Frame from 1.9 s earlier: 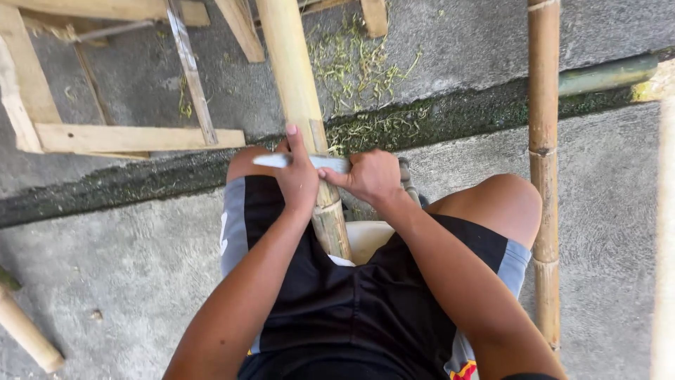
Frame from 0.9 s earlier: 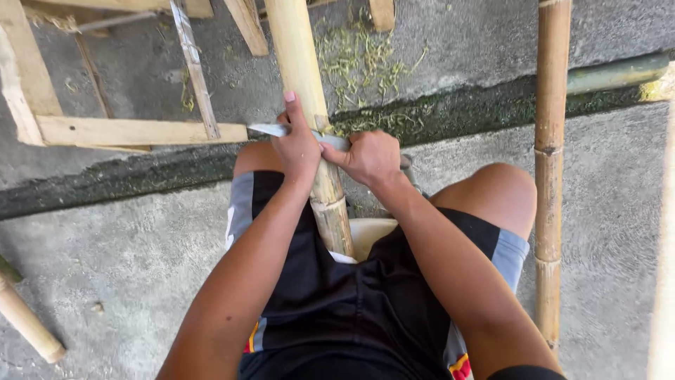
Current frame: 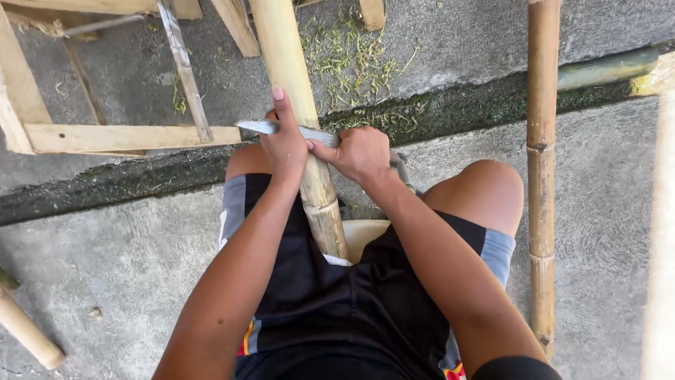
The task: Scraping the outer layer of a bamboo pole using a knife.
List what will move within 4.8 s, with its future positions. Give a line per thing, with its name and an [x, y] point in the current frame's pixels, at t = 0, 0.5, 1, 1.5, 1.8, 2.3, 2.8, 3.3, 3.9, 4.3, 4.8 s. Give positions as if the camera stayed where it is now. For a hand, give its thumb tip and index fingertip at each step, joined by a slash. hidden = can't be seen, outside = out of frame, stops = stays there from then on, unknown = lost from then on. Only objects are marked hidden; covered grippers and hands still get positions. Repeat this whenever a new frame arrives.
large steel knife: [319, 137] [322, 147] [361, 72] [317, 154] [315, 154] [320, 103] [357, 54] [325, 188] [319, 182] [313, 139] [318, 151]
left hand: [279, 92]/[296, 118] [289, 104]/[293, 120] [315, 142]/[285, 124] [338, 181]/[307, 152] [335, 180]/[300, 151] [333, 178]/[291, 145] [312, 166]/[291, 146] [295, 185]/[286, 151] [270, 157]/[291, 145] [269, 95]/[285, 109] [273, 122]/[291, 137]
right hand: [307, 150]/[347, 155] [313, 149]/[353, 156] [365, 91]/[368, 136] [314, 170]/[353, 155] [312, 168]/[355, 152] [312, 117]/[356, 117] [358, 61]/[371, 111] [325, 201]/[364, 188] [316, 195]/[356, 182] [307, 153]/[352, 154] [312, 165]/[357, 159]

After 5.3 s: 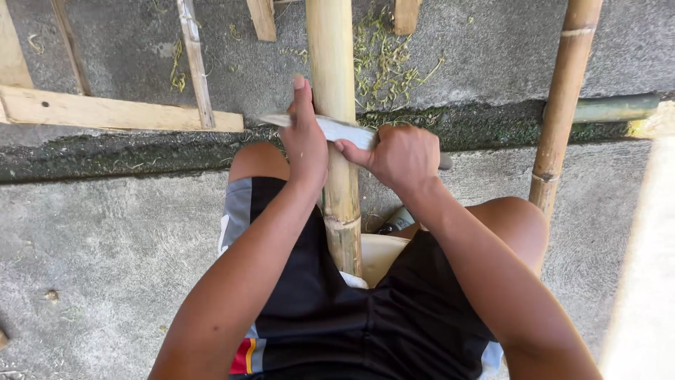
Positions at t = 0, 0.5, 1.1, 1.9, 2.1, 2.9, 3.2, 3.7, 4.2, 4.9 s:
large steel knife: [348, 134] [355, 118] [359, 204] [356, 174] [359, 178] [357, 163] [359, 176] [360, 169] [360, 167] [359, 173]
left hand: [299, 92]/[317, 104] [321, 62]/[332, 82] [322, 171]/[319, 153] [314, 133]/[324, 135] [317, 137]/[322, 138] [319, 115]/[326, 123] [324, 133]/[329, 134] [325, 123]/[326, 120] [325, 121]/[324, 123] [328, 129]/[323, 122]
right hand: [337, 153]/[385, 157] [345, 132]/[387, 141] [349, 218]/[387, 217] [345, 188]/[382, 185] [349, 192]/[387, 190] [347, 176]/[382, 176] [348, 189]/[385, 190] [347, 185]/[387, 183] [348, 180]/[385, 180] [348, 186]/[385, 186]

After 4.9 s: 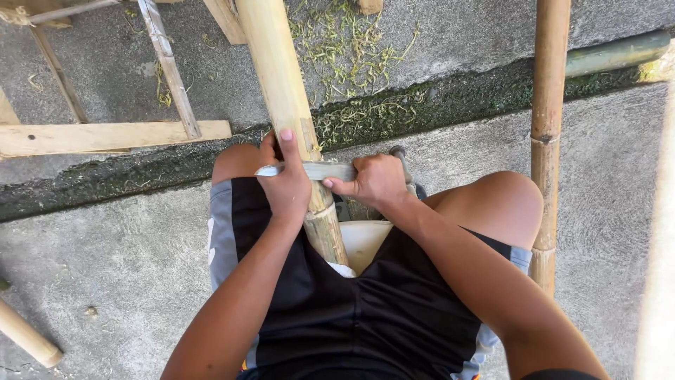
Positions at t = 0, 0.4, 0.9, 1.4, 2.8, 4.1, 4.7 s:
large steel knife: [332, 172] [332, 175] [323, 156] [321, 147] [323, 156] [328, 133] [370, 89]
pale scraped bamboo pole: [291, 121] [291, 121] [291, 121] [291, 121] [291, 121] [291, 121] [308, 128]
left hand: [287, 135]/[287, 127] [284, 142]/[286, 130] [278, 114]/[286, 116] [273, 108]/[280, 109] [274, 119]/[283, 116] [284, 90]/[292, 111] [339, 161]/[287, 135]
right hand: [325, 186]/[365, 181] [326, 190]/[364, 178] [318, 169]/[356, 163] [316, 162]/[356, 163] [315, 171]/[357, 167] [321, 149]/[362, 149] [369, 102]/[374, 135]

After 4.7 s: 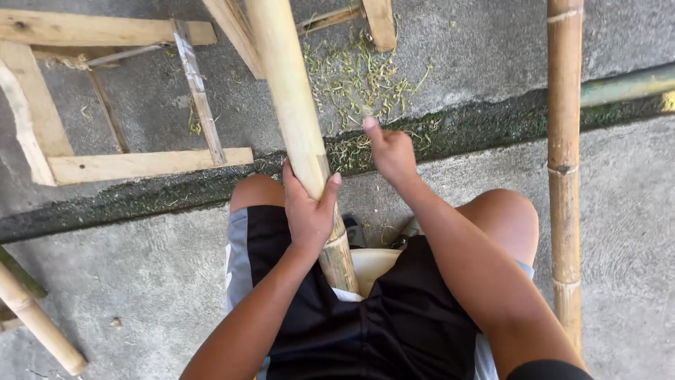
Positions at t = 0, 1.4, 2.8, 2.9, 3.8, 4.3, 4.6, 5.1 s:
large steel knife: [368, 110] [323, 180] [352, 230] [354, 228] [356, 233] [358, 233] [360, 232] [366, 231]
pale scraped bamboo pole: [304, 142] [283, 157] [292, 158] [292, 157] [290, 158] [295, 156] [302, 151] [297, 153]
left hand: [336, 175]/[290, 151] [342, 219]/[301, 191] [315, 205]/[322, 187] [318, 202]/[324, 186] [317, 213]/[329, 200] [313, 211]/[331, 202] stops
right hand: [367, 121]/[374, 153] [321, 184]/[354, 167] [341, 243]/[382, 235] [343, 239]/[383, 231] [345, 246]/[387, 238] [345, 248]/[389, 240] [345, 247]/[390, 239] [355, 247]/[401, 240]

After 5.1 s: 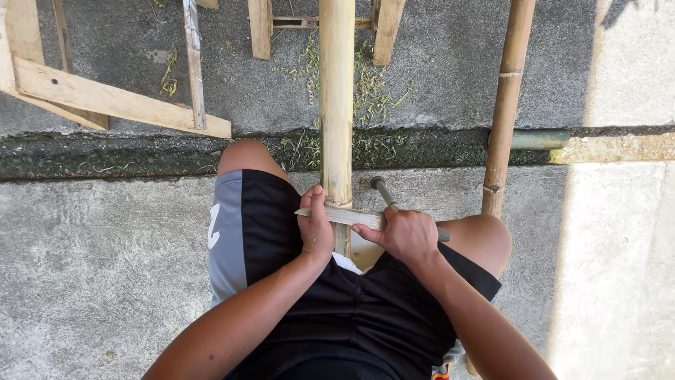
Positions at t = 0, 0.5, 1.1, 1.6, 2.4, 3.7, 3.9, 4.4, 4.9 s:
large steel knife: [363, 218] [388, 235] [378, 221] [376, 219] [374, 217] [369, 218] [368, 223] [366, 218] [367, 217]
pale scraped bamboo pole: [336, 127] [339, 128] [338, 133] [335, 135] [335, 137] [330, 143] stops
left hand: [317, 191]/[324, 189] [356, 206]/[318, 182] [314, 180]/[334, 187] [313, 181]/[331, 188] [315, 183]/[332, 185] [304, 173]/[329, 186] stops
right hand: [356, 230]/[394, 228] [387, 250]/[418, 248] [370, 231]/[409, 233] [367, 228]/[406, 229] [366, 227]/[403, 225] [359, 229]/[396, 225] [356, 233]/[393, 237] [354, 227]/[388, 227] [355, 227]/[388, 227]

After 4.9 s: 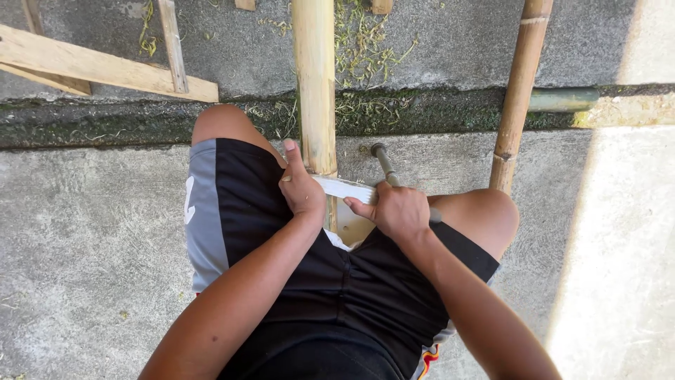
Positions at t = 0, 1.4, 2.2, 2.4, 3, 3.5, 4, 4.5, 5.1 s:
large steel knife: [361, 193] [363, 192] [363, 189] [365, 188] [365, 189] [364, 189] [362, 188] [357, 188] [349, 178]
left hand: [287, 142]/[314, 151] [295, 144]/[317, 158] [297, 148]/[313, 156] [299, 147]/[314, 161] [303, 148]/[311, 157] [302, 148]/[310, 156] [300, 140]/[311, 160] [296, 138]/[308, 163] [285, 136]/[305, 158]
right hand: [347, 204]/[385, 203] [353, 203]/[394, 203] [355, 201]/[393, 195] [357, 200]/[394, 194] [357, 200]/[392, 199] [356, 200]/[392, 200] [352, 198]/[388, 196] [347, 196]/[382, 197] [339, 189]/[376, 187]

